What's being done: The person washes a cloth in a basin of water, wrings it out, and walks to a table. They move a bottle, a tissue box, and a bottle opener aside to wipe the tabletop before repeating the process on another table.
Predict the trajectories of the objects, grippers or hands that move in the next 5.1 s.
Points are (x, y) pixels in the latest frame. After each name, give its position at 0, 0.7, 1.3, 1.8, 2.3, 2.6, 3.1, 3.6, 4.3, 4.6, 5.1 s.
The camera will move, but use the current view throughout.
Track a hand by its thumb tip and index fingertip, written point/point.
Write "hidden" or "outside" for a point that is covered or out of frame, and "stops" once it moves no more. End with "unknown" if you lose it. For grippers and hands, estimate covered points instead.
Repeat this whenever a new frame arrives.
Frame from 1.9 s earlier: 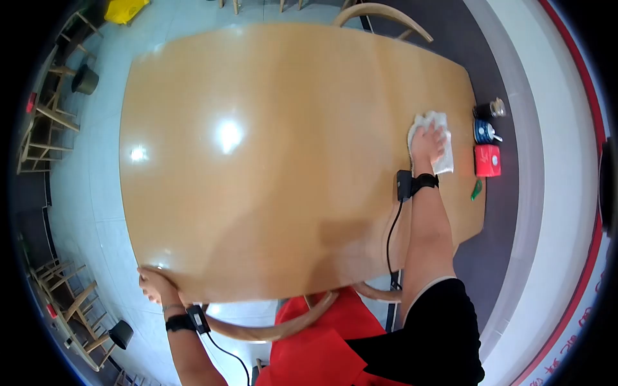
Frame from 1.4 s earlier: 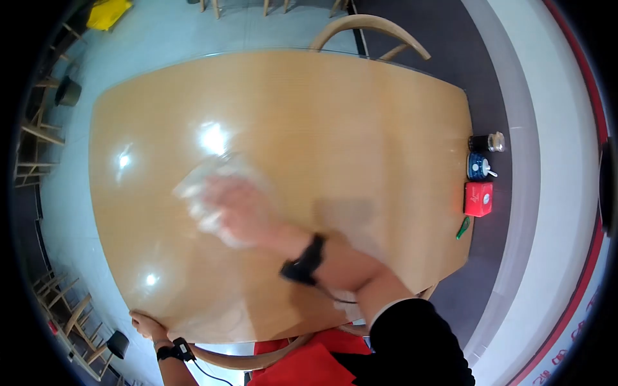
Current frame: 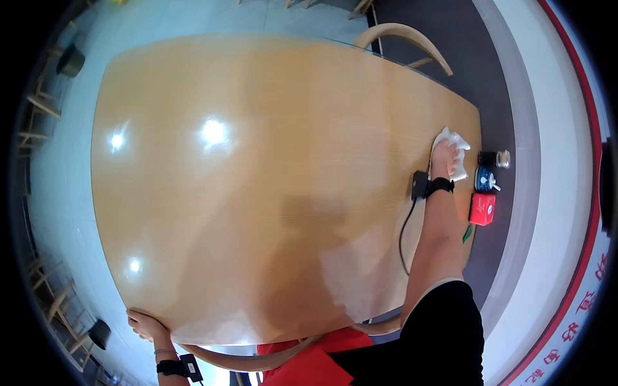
white cleaning cloth: (450, 154) (216, 184) (449, 231) (176, 220) (428, 228) (406, 263) (216, 308) (429, 278) (175, 150) (185, 50) (125, 261)
right hand: (444, 134)/(454, 137) (205, 204)/(198, 168) (446, 211)/(457, 212) (157, 239)/(152, 205) (413, 224)/(427, 216) (390, 251)/(403, 248) (221, 326)/(206, 314) (416, 273)/(432, 266) (169, 183)/(155, 144) (159, 60)/(168, 33) (130, 289)/(120, 269)

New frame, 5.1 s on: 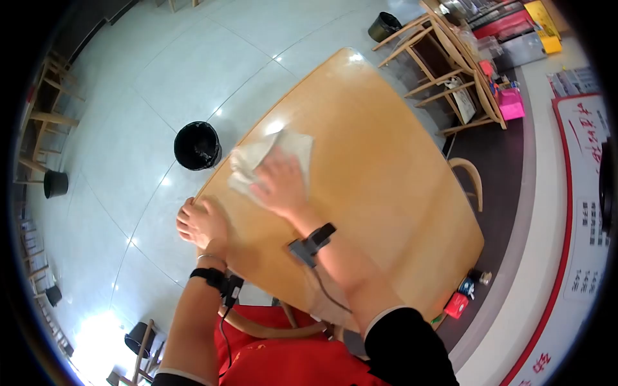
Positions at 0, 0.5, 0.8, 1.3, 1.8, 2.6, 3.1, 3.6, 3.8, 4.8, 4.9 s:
white cleaning cloth: (272, 166) (310, 272) (243, 229) (285, 157) (271, 162) (262, 168) (340, 308) (431, 154) (390, 106) (407, 145) (381, 99)
left hand: (198, 200)/(185, 199) (136, 257)/(122, 233) (86, 275)/(79, 266) (60, 141)/(63, 131) (155, 32)/(164, 26) (336, 32)/(336, 35) (372, 56)/(361, 58) (368, 54)/(358, 58) (368, 54)/(357, 57) (370, 58)/(362, 63) (375, 60)/(365, 65)
right hand: (247, 186)/(252, 166) (299, 257)/(321, 256) (223, 217)/(247, 213) (271, 134)/(297, 133) (259, 145)/(288, 147) (272, 156)/(290, 178) (347, 301)/(346, 319) (443, 141)/(448, 147) (395, 91)/(402, 89) (413, 134)/(423, 149) (377, 74)/(391, 78)

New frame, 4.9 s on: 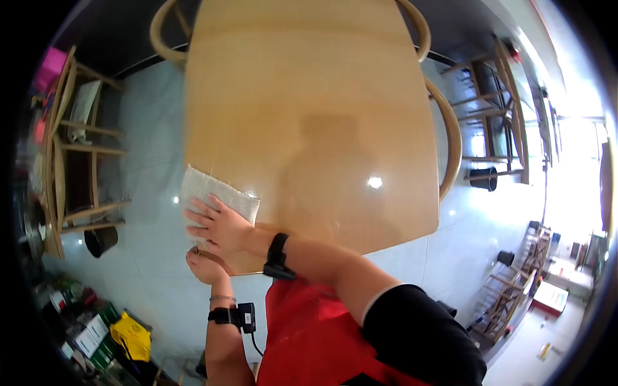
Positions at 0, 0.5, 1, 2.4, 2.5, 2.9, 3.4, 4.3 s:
white cleaning cloth: (219, 205) (423, 161) (251, 159) (221, 245) (225, 245) (374, 228) (379, 223) (110, 344)
left hand: (193, 249)/(201, 245) (196, 251)/(200, 245) (195, 250)/(201, 247) (197, 280)/(208, 265) (204, 288)/(214, 276) (210, 319)/(218, 305) unknown
right hand: (208, 236)/(191, 221) (416, 150)/(427, 139) (225, 185)/(224, 156) (211, 276)/(195, 263) (224, 275)/(205, 267) (372, 251)/(365, 233) (348, 233)/(361, 211) (97, 332)/(104, 337)

